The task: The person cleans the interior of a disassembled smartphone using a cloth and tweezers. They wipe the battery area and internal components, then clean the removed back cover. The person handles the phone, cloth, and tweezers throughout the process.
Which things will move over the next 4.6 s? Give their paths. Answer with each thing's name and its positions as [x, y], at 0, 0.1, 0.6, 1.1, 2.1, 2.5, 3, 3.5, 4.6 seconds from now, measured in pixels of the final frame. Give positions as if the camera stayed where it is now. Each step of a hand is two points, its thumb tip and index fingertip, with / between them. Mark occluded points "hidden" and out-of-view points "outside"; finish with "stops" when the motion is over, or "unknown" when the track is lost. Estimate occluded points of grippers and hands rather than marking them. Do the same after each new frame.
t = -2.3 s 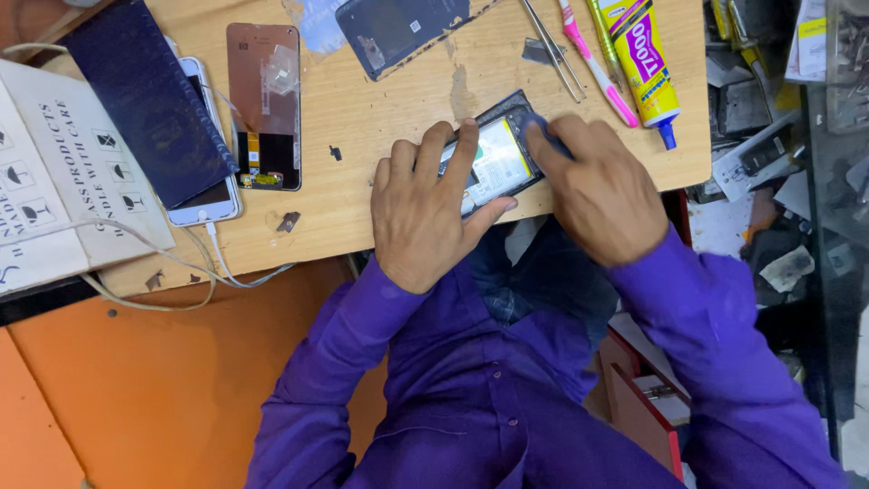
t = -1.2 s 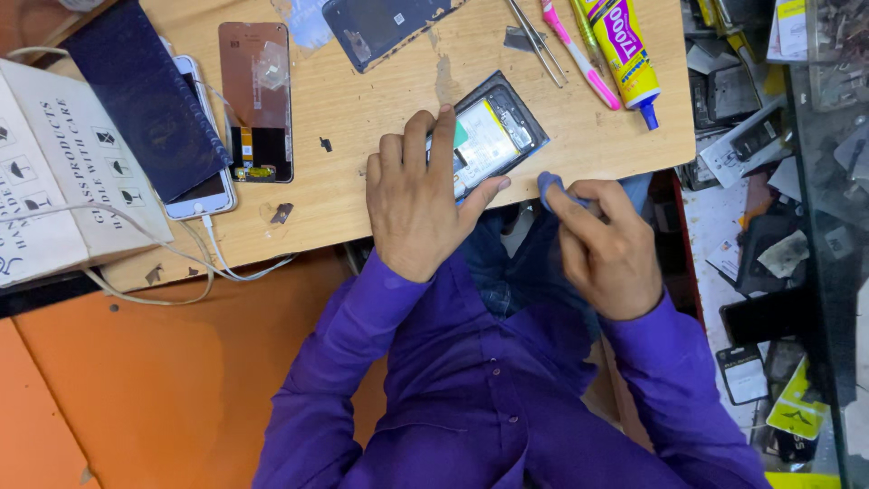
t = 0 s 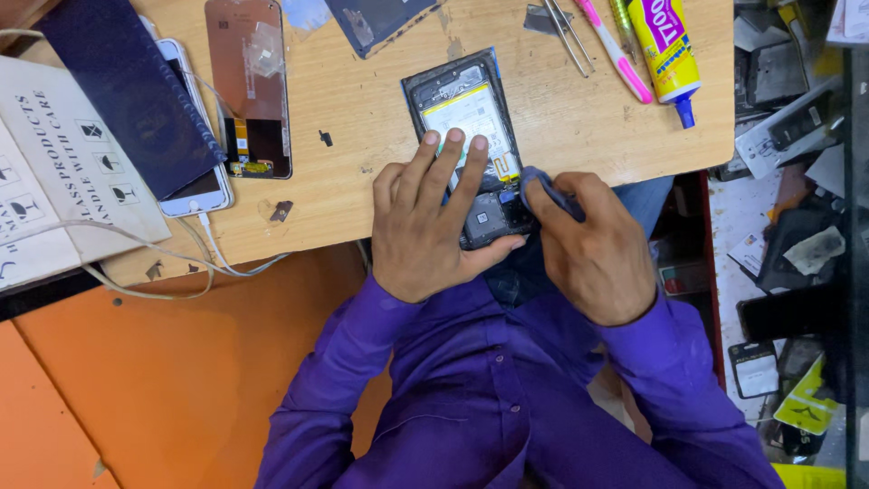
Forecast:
blue-grey cleaning cloth: [551, 193] [540, 171] [524, 164] [527, 164] [528, 170] [529, 168] [510, 135] [501, 121] [507, 139]
right hand: [546, 216]/[526, 177] [542, 209]/[521, 167] [546, 218]/[525, 177] [549, 223]/[528, 180] [541, 198]/[515, 157] [543, 203]/[523, 166] [535, 183]/[518, 147] [527, 168]/[505, 134] [522, 167]/[502, 134]

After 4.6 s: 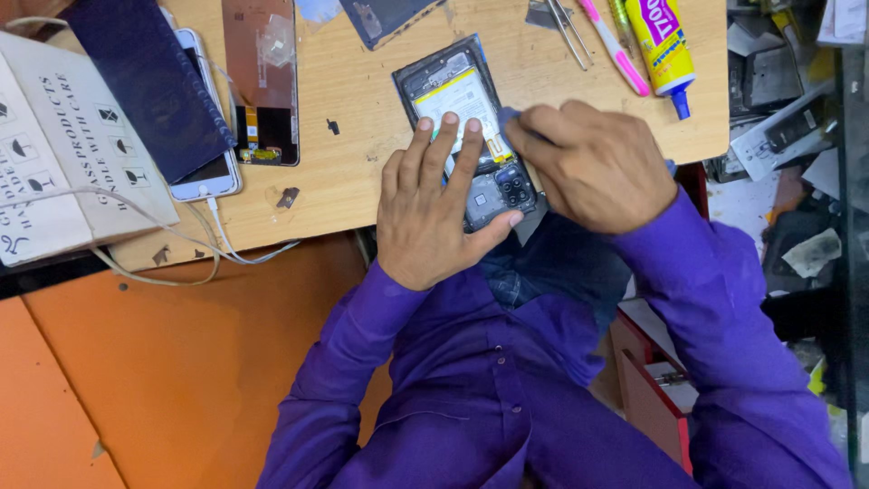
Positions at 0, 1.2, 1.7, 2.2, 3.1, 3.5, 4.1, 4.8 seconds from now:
blue-grey cleaning cloth: [512, 121] [507, 92] [501, 79] [497, 78] [508, 104] [503, 82] [503, 86] [601, 173]
left hand: [520, 216]/[479, 124] [516, 212]/[474, 124] [514, 212]/[472, 125] [516, 210]/[472, 123] [517, 204]/[472, 117] [516, 208]/[473, 121] [511, 211]/[468, 126] [504, 217]/[462, 119]
right hand: [526, 148]/[506, 116] [523, 126]/[498, 97] [514, 121]/[489, 93] [513, 117]/[484, 87] [517, 126]/[488, 95] [515, 114]/[483, 84] [507, 114]/[474, 86] [594, 139]/[586, 124]

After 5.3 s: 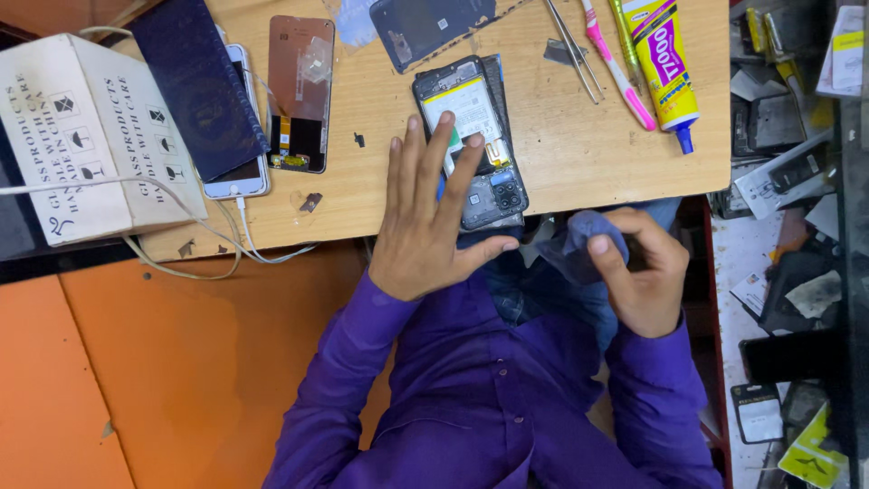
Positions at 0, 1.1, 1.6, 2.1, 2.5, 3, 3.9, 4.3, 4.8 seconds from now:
disassembled smartphone with exposed battery: [471, 143] [473, 141] [468, 136] [469, 132] [470, 137] [474, 144] [471, 134] [468, 129] [462, 127]
blue-grey cleaning cloth: [577, 249] [540, 185] [531, 185] [537, 189] [545, 210] [628, 137] [623, 100] stops
metal tweezers: [574, 50] [574, 50] [574, 50] [574, 50] [574, 50] [574, 50] [695, 60] [572, 171] [551, 172]
left hand: [517, 244]/[480, 142] [519, 209]/[471, 126] [516, 204]/[469, 121] [516, 209]/[469, 125] [517, 214]/[470, 126] [516, 210]/[467, 128] [519, 205]/[465, 123] stops
right hand: [590, 234]/[590, 224] [537, 159]/[518, 132] [524, 154]/[496, 127] [522, 128]/[494, 105] [535, 140]/[507, 117] [644, 74]/[689, 51] [645, 84]/[668, 68] [529, 147]/[563, 145] [514, 137]/[528, 140]

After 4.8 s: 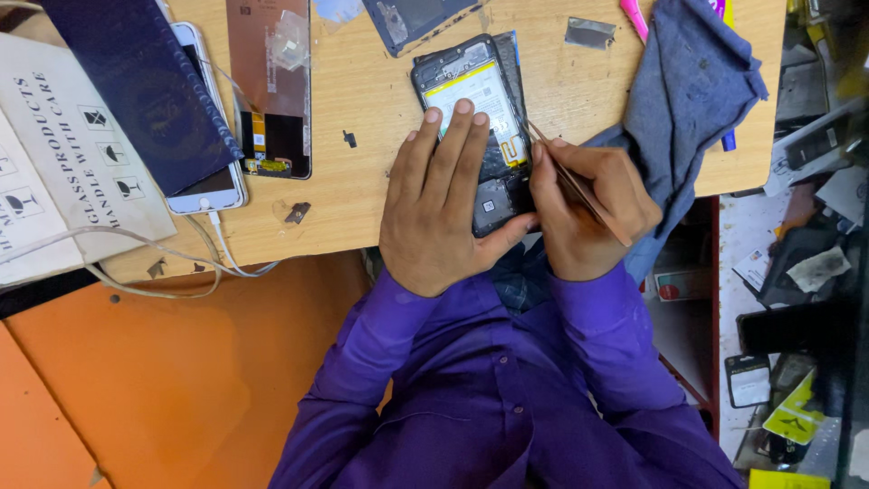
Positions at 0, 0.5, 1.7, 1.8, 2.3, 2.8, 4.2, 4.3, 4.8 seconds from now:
disassembled smartphone with exposed battery: [481, 133] [477, 135] [472, 134] [473, 131] [466, 132] [469, 140] [483, 160] stops
blue-grey cleaning cloth: [686, 115] [686, 115] [686, 115] [686, 115] [686, 115] [686, 115] [686, 115] [686, 115] [660, 145]
metal tweezers: [580, 186] [565, 164] [558, 155] [553, 127] [544, 130] [544, 84] [602, 41] [597, 41] [601, 23]
left hand: [531, 216]/[478, 120] [530, 219]/[480, 123] [533, 227]/[477, 120] [534, 227]/[477, 120] [533, 224]/[475, 121] [533, 224]/[475, 121] [551, 233]/[479, 118] [547, 224]/[478, 117] [563, 248]/[546, 160]
right hand: [540, 145]/[559, 151] [535, 132]/[554, 146] [524, 94]/[542, 105] [518, 88]/[538, 106] [512, 73]/[532, 88] [493, 60]/[517, 65] [559, 44]/[634, 39] [562, 16]/[651, 18] [707, 121]/[733, 127]

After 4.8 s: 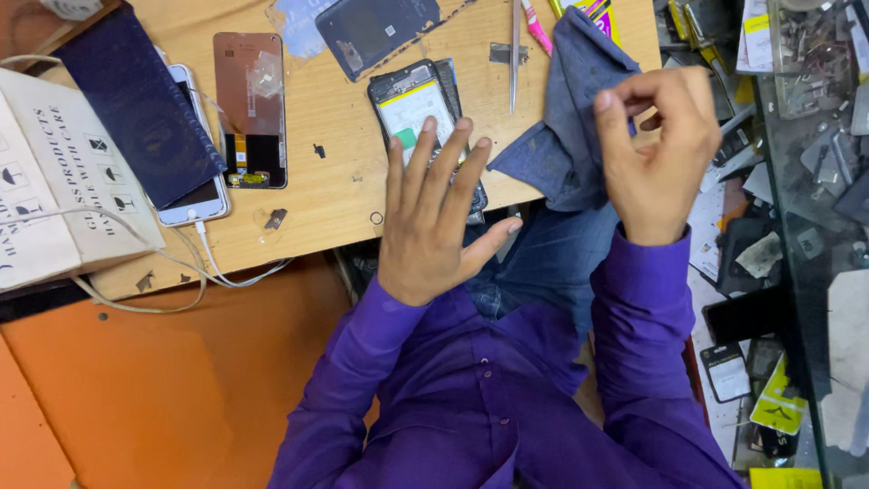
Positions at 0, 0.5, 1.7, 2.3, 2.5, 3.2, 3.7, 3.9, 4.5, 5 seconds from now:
disassembled smartphone with exposed battery: [424, 133] [424, 133] [418, 146] [423, 145] [421, 146] [419, 156] [439, 162] [447, 167] stops
blue-grey cleaning cloth: [573, 122] [626, 259] [512, 178] [524, 186] [526, 182] [521, 181] [485, 192] [497, 175] [493, 187] [500, 145]
left hand: [512, 223]/[481, 140] [604, 313]/[600, 232] [462, 197]/[423, 124] [457, 197]/[423, 124] [457, 196]/[421, 124] [456, 195]/[423, 129] [479, 260]/[435, 139] [474, 255]/[440, 143] [468, 244]/[439, 140] [466, 244]/[441, 141]
right hand: [610, 103]/[630, 104] [691, 295]/[698, 278] [503, 132]/[477, 109] [497, 117]/[463, 95] [501, 123]/[461, 102] [482, 118]/[439, 101] [497, 219]/[471, 185] [501, 207]/[477, 167] [498, 204]/[474, 167] [497, 180]/[475, 142]

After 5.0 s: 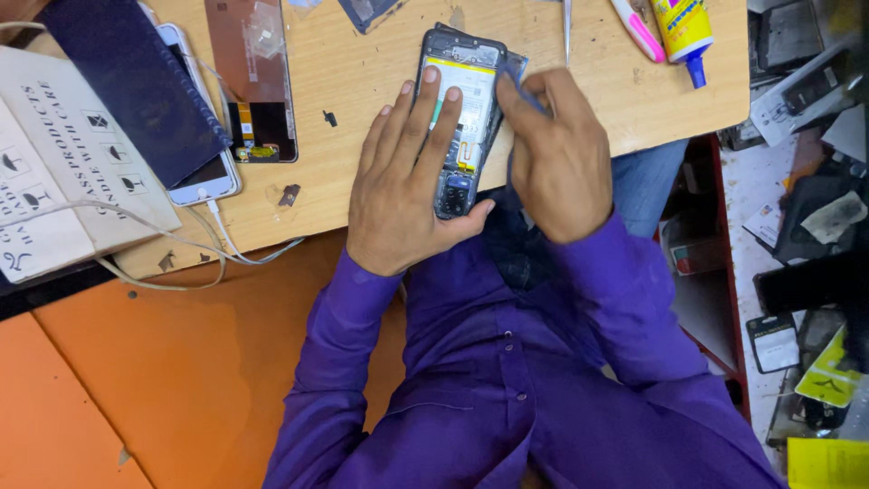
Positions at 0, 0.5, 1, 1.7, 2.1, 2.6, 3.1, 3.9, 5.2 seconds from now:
disassembled smartphone with exposed battery: [458, 122] [453, 120] [453, 122] [452, 108] [450, 103] [449, 105] [453, 101] [451, 102] [458, 79]
blue-grey cleaning cloth: [523, 92] [512, 138] [525, 98] [534, 175] [499, 137] [500, 150] [500, 140] [494, 104] [571, 234]
left hand: [484, 208]/[453, 91] [480, 207]/[448, 90] [490, 224]/[447, 93] [504, 204]/[438, 77] [511, 209]/[438, 75] [509, 195]/[440, 74] [509, 188]/[444, 71] [512, 205]/[441, 72] [541, 208]/[473, 76]
right hand: [519, 134]/[493, 89] [506, 141]/[475, 92] [521, 134]/[495, 93] [518, 169]/[514, 155] [511, 157]/[494, 137] [520, 196]/[496, 147] [511, 186]/[490, 132] [517, 125]/[503, 108] [601, 211]/[595, 200]

